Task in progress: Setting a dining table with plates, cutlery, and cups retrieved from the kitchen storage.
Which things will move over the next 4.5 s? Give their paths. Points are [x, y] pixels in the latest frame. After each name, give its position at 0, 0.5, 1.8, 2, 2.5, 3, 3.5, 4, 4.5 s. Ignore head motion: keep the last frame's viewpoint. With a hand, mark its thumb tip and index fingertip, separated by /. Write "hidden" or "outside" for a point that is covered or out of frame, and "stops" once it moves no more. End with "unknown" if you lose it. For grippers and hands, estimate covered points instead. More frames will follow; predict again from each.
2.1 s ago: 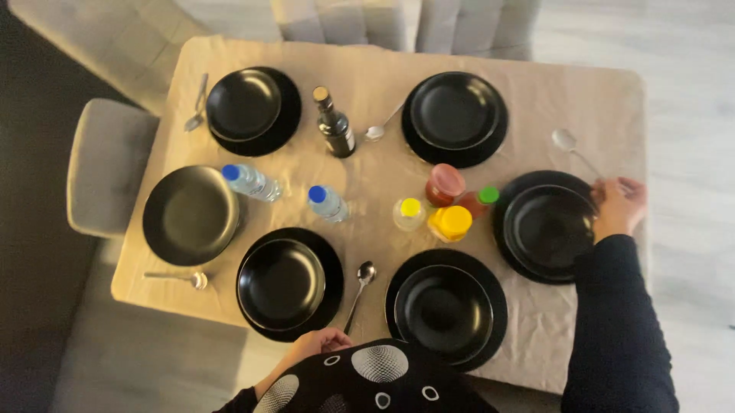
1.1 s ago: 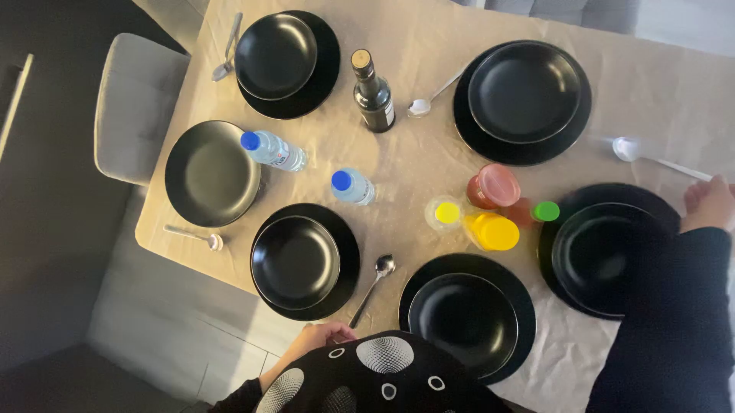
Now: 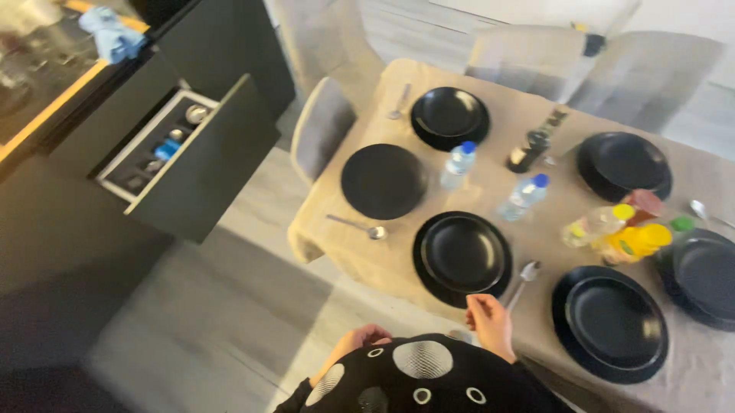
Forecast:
silver tablespoon: hidden hidden hidden hidden hidden [188, 145] [183, 135] [142, 87] [174, 90]
left hand: [391, 341]/[391, 344] [256, 356]/[261, 355] [148, 194]/[140, 181] [154, 201]/[162, 190] [175, 207]/[183, 204] [165, 197]/[179, 200] [158, 188]/[173, 196] [169, 195]/[180, 194] [194, 198]/[205, 189]
right hand: [470, 299]/[469, 301] [339, 284]/[341, 286] [165, 119]/[169, 123] [158, 123]/[159, 128] [185, 144]/[188, 146] [192, 146]/[195, 148] [187, 140]/[188, 137] [143, 93]/[146, 92] [172, 100]/[178, 96]

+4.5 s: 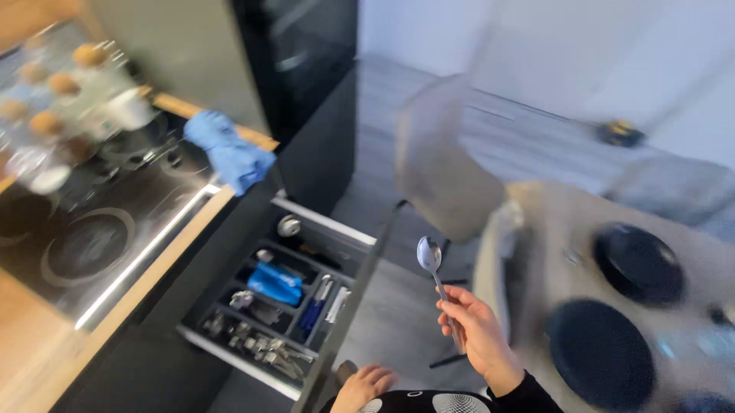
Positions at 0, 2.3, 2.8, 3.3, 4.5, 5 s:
silver tablespoon: [441, 289] outside outside outside stops
right hand: [443, 305]/[436, 291] outside outside outside [451, 371]/[447, 371] [336, 306]/[331, 311]

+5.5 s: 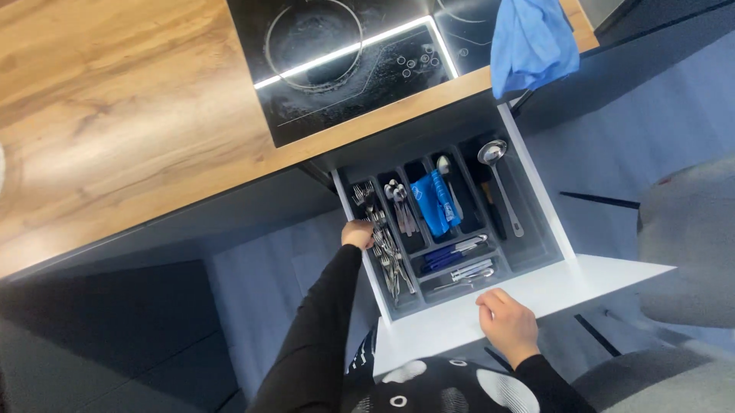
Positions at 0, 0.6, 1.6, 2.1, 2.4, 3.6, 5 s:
left hand: [368, 235]/[366, 233] [385, 221]/[375, 224] outside outside outside [376, 264]/[376, 263] outside
right hand: [488, 306]/[478, 305] [488, 303]/[476, 305] outside outside outside outside outside

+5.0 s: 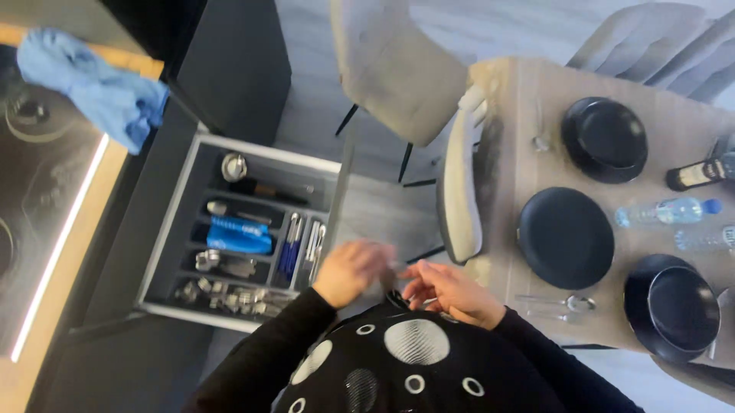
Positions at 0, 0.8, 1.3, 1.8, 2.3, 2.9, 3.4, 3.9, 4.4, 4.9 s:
silver fork: [390, 275] [524, 132] hidden hidden hidden hidden hidden [540, 114] stops
silver fork: hidden hidden hidden hidden hidden [256, 301] [255, 262] [505, 320] outside outside
left hand: [379, 264]/[381, 259] [421, 235]/[425, 222] [358, 264]/[357, 252] [246, 311]/[249, 309] [277, 298]/[283, 303] [264, 296]/[266, 301] [271, 266]/[275, 269] [504, 325]/[501, 330] outside outside
right hand: [418, 266]/[406, 280] [513, 145]/[511, 150] [509, 139]/[513, 154] [346, 246]/[349, 250] [302, 262]/[305, 264] [298, 259]/[301, 262] [372, 271]/[368, 272] [542, 354]/[532, 349] outside/[685, 396] outside

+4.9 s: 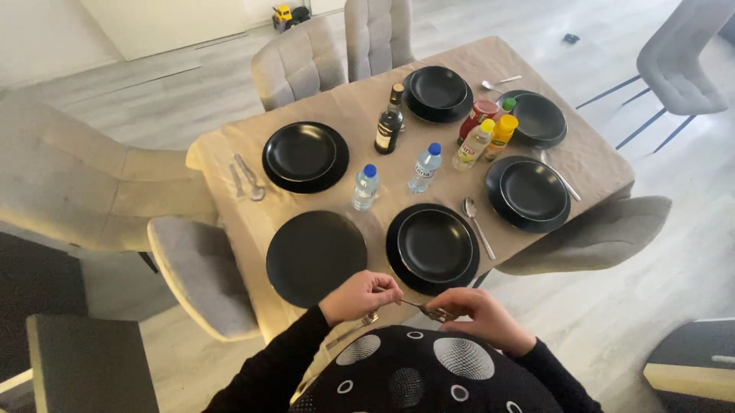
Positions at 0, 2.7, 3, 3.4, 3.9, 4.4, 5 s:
silver fork: [416, 305] [384, 106] stops
right hand: [436, 329]/[427, 310] [390, 126]/[392, 129] [408, 106]/[404, 105] [415, 197]/[415, 200] outside outside outside

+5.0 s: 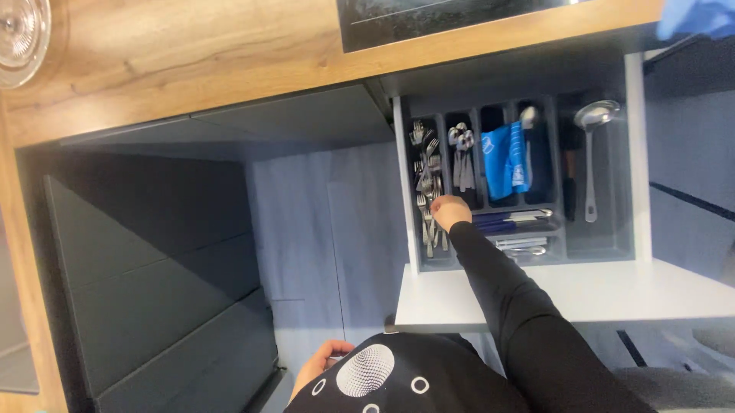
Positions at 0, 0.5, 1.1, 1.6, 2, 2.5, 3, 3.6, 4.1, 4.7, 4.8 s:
silver fork: hidden hidden [456, 272] outside outside outside outside outside outside outside outside
left hand: [349, 372]/[354, 355] [348, 354]/[356, 339] [365, 367]/[370, 360] outside outside outside outside outside outside outside outside
right hand: [435, 210]/[432, 209] [432, 213]/[430, 215] [472, 255]/[473, 257] outside outside outside outside outside outside outside outside

